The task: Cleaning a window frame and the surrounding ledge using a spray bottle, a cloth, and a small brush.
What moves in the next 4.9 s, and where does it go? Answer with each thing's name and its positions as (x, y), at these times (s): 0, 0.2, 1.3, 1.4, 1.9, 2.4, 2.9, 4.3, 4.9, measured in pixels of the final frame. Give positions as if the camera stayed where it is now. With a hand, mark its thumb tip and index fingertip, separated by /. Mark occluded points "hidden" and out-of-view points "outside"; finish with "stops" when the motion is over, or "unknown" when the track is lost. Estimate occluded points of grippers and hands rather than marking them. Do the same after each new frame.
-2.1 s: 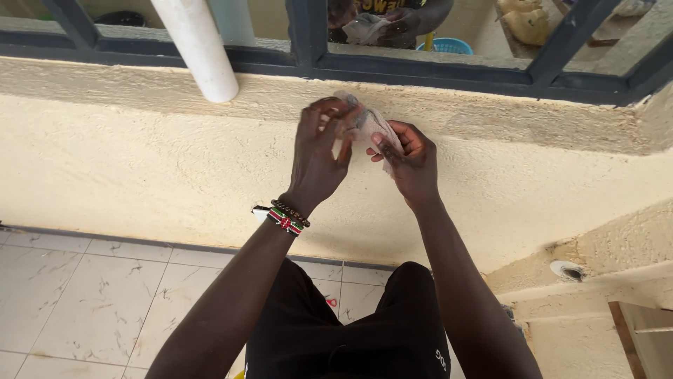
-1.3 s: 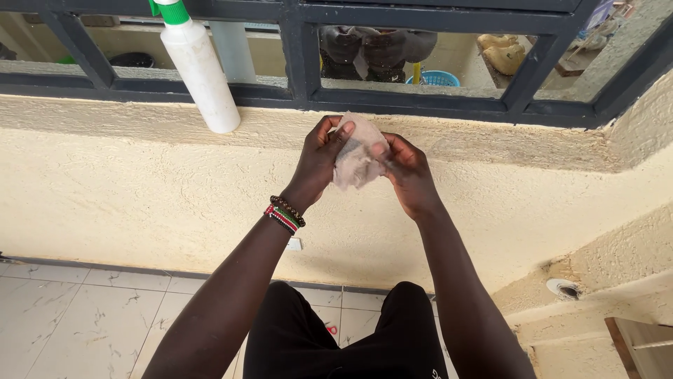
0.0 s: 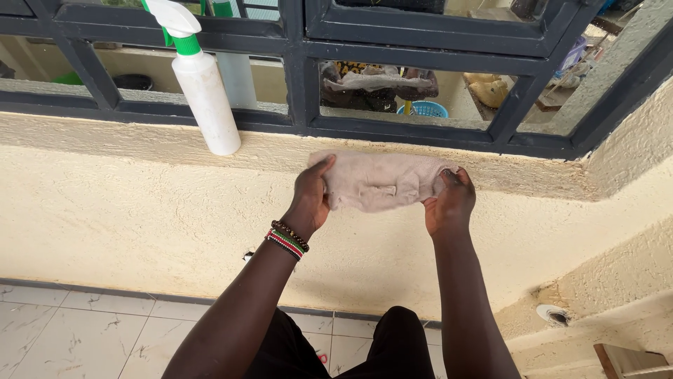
pinkish-beige cloth: (381, 180) (370, 190) (471, 51) (462, 52) (366, 52) (505, 62) (357, 60) (327, 120) (392, 132)
left hand: (330, 155)/(335, 163) (360, 162)/(369, 163) (305, 117)/(302, 110) (305, 123)/(303, 117) (316, 136)/(312, 130) (305, 136)/(303, 128) (306, 137)/(303, 127) (302, 139)/(298, 126) (328, 139)/(326, 128)
right hand: (445, 171)/(443, 161) (404, 174)/(389, 168) (455, 56)/(487, 34) (451, 56)/(475, 33) (347, 75)/(351, 40) (471, 72)/(506, 45) (340, 88)/(322, 67) (332, 136)/(314, 120) (393, 145)/(383, 137)

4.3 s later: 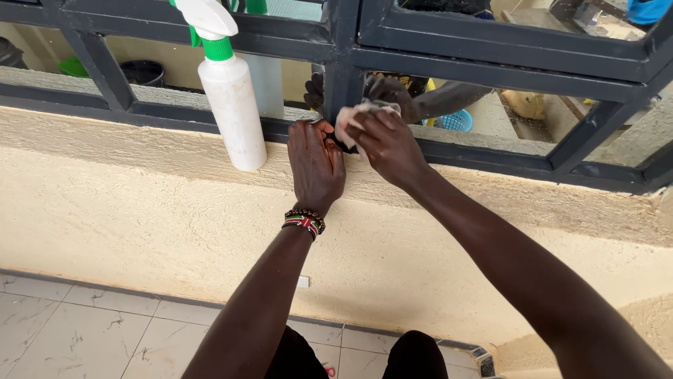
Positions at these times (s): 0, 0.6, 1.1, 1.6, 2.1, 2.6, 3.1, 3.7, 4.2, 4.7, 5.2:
pinkish-beige cloth: (361, 121) (437, 139) (456, 151) (446, 116) (571, 139) (402, 99) (536, 146) (663, 130) (625, 180) (648, 191) (536, 166)
left hand: (332, 145)/(328, 130) (363, 147)/(361, 134) (361, 153)/(366, 138) (427, 166)/(423, 137) (401, 162)/(395, 131) (400, 155)/(392, 132) (414, 152)/(408, 133) (505, 188)/(503, 171) (513, 189)/(509, 172) (512, 189)/(510, 175) (476, 180)/(480, 176)
right hand: (365, 140)/(346, 121) (436, 155)/(425, 144) (459, 169)/(450, 155) (445, 133)/(450, 111) (564, 140)/(583, 122) (401, 118)/(400, 92) (522, 164)/(519, 150) (659, 142)/outside (632, 194)/(633, 185) (649, 202)/(648, 185) (542, 182)/(529, 168)

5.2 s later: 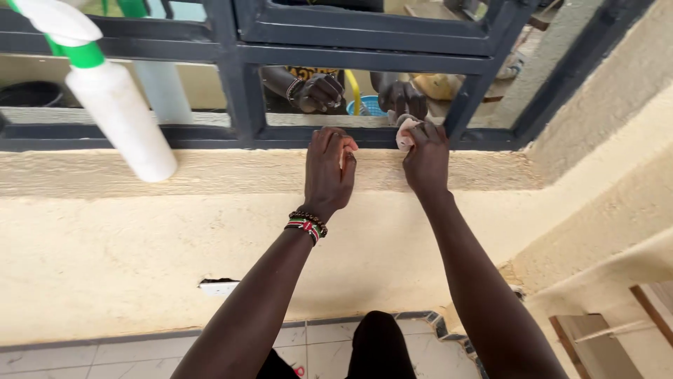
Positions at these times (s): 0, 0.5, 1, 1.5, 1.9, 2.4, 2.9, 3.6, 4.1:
pinkish-beige cloth: (407, 131) (238, 123) (287, 130) (308, 139) (324, 123) (333, 95) (333, 67) (414, 87) (439, 135)
left hand: (349, 153)/(351, 149) (225, 143)/(223, 135) (221, 152)/(216, 130) (223, 161)/(224, 142) (320, 155)/(318, 141) (331, 128)/(340, 110) (329, 102)/(346, 77) (385, 111)/(414, 78) (439, 155)/(413, 146)
right hand: (415, 144)/(402, 133) (246, 140)/(240, 127) (305, 142)/(293, 130) (320, 146)/(305, 137) (331, 148)/(324, 129) (329, 122)/(330, 115) (338, 111)/(333, 106) (413, 133)/(412, 113) (436, 164)/(450, 143)

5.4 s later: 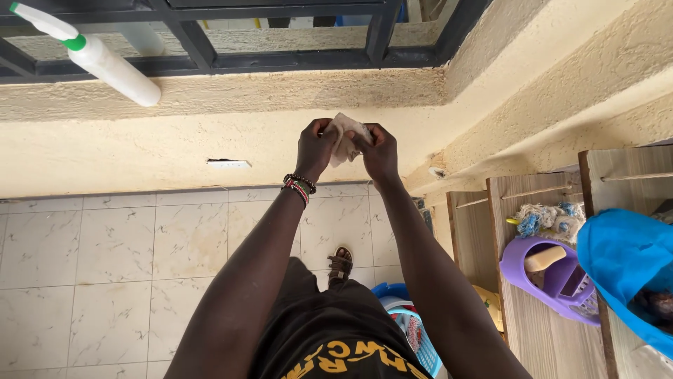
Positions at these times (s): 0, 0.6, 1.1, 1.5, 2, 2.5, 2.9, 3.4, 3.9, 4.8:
pinkish-beige cloth: (345, 138) (232, 138) (70, 109) (41, 107) hidden hidden hidden hidden hidden hidden
white sock-like cloth: (259, 236) (259, 236) (259, 236) (259, 236) (259, 236) (259, 236) (256, 251) (207, 246) (175, 269) outside
left hand: (335, 129)/(334, 125) (235, 128)/(236, 123) (73, 114)/(53, 109) (93, 154)/(77, 140) (234, 255)/(230, 250) (274, 264)/(272, 261) (272, 267)/(277, 268) (209, 258)/(208, 248) (181, 286)/(178, 277) outside
right hand: (350, 132)/(352, 130) (244, 113)/(246, 112) (93, 114)/(100, 108) (172, 159)/(175, 160) (277, 231)/(277, 231) (285, 250)/(280, 249) (271, 256)/(265, 255) (228, 229)/(224, 222) (195, 255)/(191, 245) outside

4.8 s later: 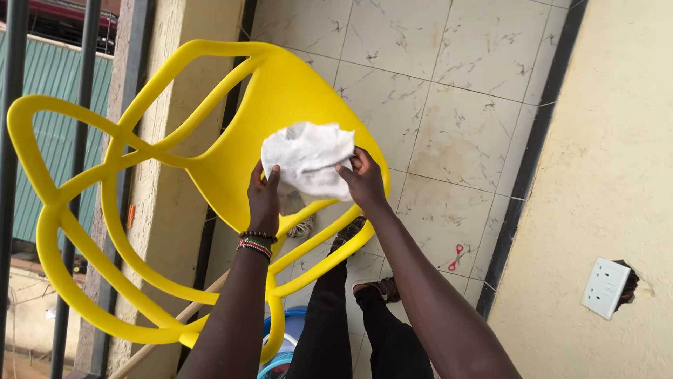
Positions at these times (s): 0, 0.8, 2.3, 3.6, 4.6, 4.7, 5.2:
white sock-like cloth: (308, 161) (348, 180) (348, 180) (348, 180) (348, 180) (348, 180) hidden
small red scissors: (456, 257) (456, 257) (521, 250) (409, 211) (350, 190) (350, 190) hidden
left hand: (277, 168)/(272, 157) (391, 225)/(389, 223) (501, 269)/(498, 251) (381, 215)/(381, 211) (457, 215)/(465, 211) (505, 242)/(516, 238) outside
right hand: (337, 167)/(343, 146) (396, 224)/(396, 219) (502, 258)/(510, 260) (392, 208)/(394, 201) (543, 269)/(544, 256) (611, 316)/(613, 300) outside

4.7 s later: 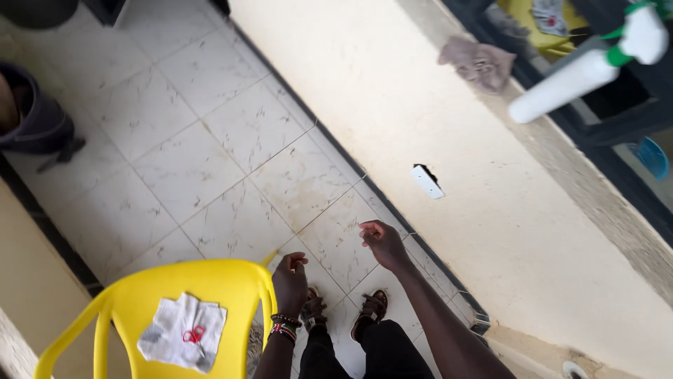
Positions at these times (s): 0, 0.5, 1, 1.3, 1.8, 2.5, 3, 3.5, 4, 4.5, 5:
white and green spray bottle: (568, 82) (568, 82) (568, 82) (575, 76) (629, 216) (595, 260) (625, 274) (640, 278) (652, 287) (669, 308) outside
left hand: (297, 262)/(300, 255) (426, 230)/(430, 226) (511, 125)/(491, 91) (543, 103)/(525, 71) (574, 237)/(583, 211) (525, 203)/(559, 172) (592, 238)/(611, 218) (594, 231)/(592, 225) (604, 232)/(609, 227) (620, 252)/(637, 241) (621, 252)/(637, 244)
right hand: (363, 233)/(359, 227) (508, 248)/(502, 240) (541, 256)/(537, 248) (558, 222)/(561, 213) (601, 206)/(609, 200) (582, 239)/(581, 240) (617, 257)/(611, 258) (622, 258)/(618, 259) (637, 269)/(631, 270) (651, 286)/(645, 286) outside

